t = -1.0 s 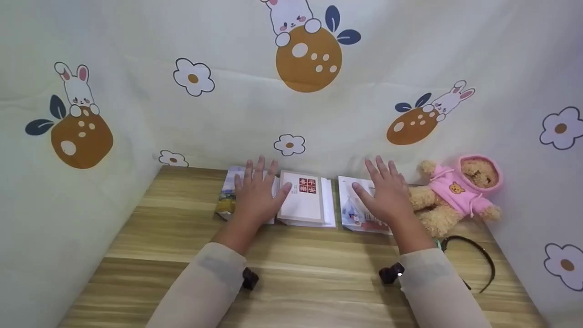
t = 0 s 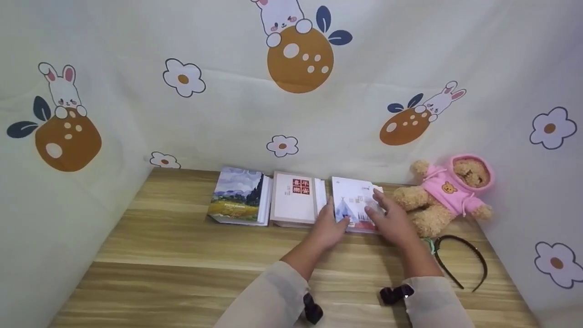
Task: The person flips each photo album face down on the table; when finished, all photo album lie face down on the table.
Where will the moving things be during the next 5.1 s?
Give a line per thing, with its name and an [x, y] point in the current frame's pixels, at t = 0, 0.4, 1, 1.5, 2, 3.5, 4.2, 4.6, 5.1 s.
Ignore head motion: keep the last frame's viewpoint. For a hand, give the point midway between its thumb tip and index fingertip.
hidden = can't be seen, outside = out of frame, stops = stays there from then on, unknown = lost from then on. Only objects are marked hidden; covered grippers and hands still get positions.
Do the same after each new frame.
left hand: [335, 208] [334, 212] [343, 194] [356, 196] [356, 195] [340, 207] [266, 193] [270, 204] [274, 194]
right hand: [367, 200] [365, 209] [359, 196] [367, 185] [368, 188] [370, 201] [305, 194] [299, 208] [296, 203]

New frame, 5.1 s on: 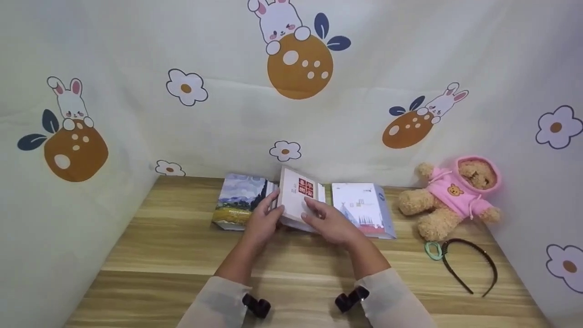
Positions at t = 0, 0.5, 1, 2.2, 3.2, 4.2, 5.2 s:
left hand: [278, 200] [296, 196] [295, 199] [295, 221] [229, 186] [220, 187] [233, 185]
right hand: [300, 209] [304, 190] [306, 194] [317, 208] [267, 197] [242, 198] [244, 183]

